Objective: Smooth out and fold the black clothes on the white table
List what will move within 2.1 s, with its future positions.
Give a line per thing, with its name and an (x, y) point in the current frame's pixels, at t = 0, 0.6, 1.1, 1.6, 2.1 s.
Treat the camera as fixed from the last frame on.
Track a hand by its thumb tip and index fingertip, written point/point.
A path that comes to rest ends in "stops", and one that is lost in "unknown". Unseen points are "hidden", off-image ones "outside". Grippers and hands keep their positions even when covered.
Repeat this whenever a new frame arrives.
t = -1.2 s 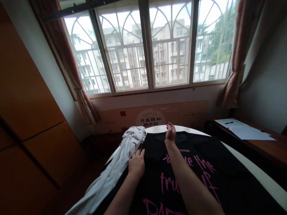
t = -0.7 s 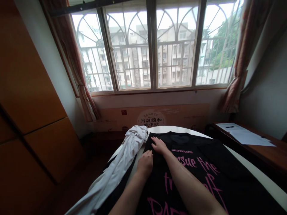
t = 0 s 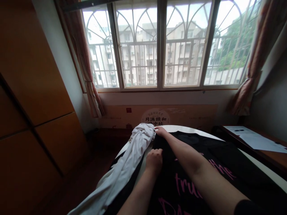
left hand: (160, 153)/(162, 154) (164, 158)/(164, 157) (169, 160)/(167, 162) (165, 157)/(166, 150) (164, 161)/(161, 150)
right hand: (153, 130)/(154, 129) (167, 133)/(165, 130) (177, 143)/(173, 140) (176, 138)/(173, 135) (154, 139)/(153, 133)

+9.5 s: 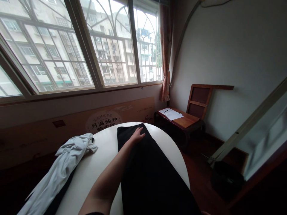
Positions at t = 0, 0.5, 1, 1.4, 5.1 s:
black T-shirt with pink lettering: (150, 170) (155, 194) (155, 198) (156, 200) (151, 209)
left hand: (145, 135)/(143, 129) (141, 213)/(145, 193) outside outside unknown

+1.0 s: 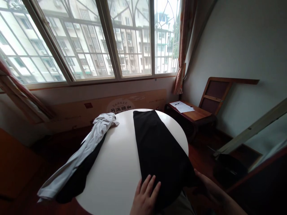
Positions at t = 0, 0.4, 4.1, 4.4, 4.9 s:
black T-shirt with pink lettering: (159, 155) (160, 155) (156, 160) stops
left hand: (160, 214)/(161, 182) (158, 210)/(157, 193) unknown
right hand: (194, 169)/(184, 173) (191, 168)/(181, 170) (198, 211)/(189, 197) (198, 214)/(189, 195) unknown

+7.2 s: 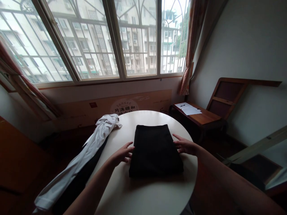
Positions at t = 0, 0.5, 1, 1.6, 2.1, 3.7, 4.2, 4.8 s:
left hand: (136, 147)/(134, 143) (135, 165)/(131, 151) (135, 167)/(133, 153) (133, 168)/(133, 159) (143, 166)/(147, 157) (142, 127)/(141, 128) (140, 127)/(140, 129) (142, 124)/(142, 123)
right hand: (174, 142)/(173, 134) (175, 152)/(172, 137) (180, 172)/(176, 148) (182, 168)/(182, 152) (181, 155)/(178, 144) (163, 131)/(162, 129) (162, 128)/(163, 129) (166, 128)/(165, 127)

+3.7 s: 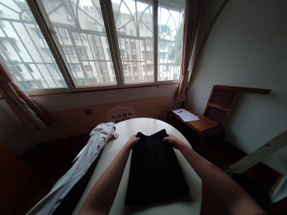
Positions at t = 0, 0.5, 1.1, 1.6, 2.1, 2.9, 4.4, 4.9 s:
black T-shirt with pink lettering: (155, 167) (154, 168) (155, 164) (186, 150) (213, 158) (173, 139) (170, 138) (171, 140)
left hand: (141, 137)/(140, 138) (138, 137)/(139, 139) (141, 134)/(141, 132) (166, 125)/(166, 113) (184, 127)/(180, 121) (153, 124)/(151, 123) (172, 176)/(170, 159) (169, 170)/(171, 164)
right hand: (163, 141)/(162, 138) (162, 137)/(162, 139) (166, 138)/(165, 137) (206, 129)/(201, 122) (224, 122)/(217, 116) (169, 121)/(169, 118) (167, 121)/(168, 118) (170, 124)/(169, 123)

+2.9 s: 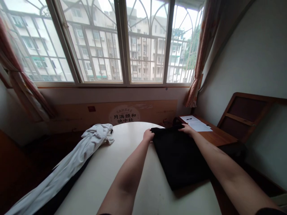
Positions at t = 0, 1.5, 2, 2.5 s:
left hand: (156, 132)/(154, 131) outside/(176, 192) (173, 211)/(176, 199) (171, 211)/(175, 199)

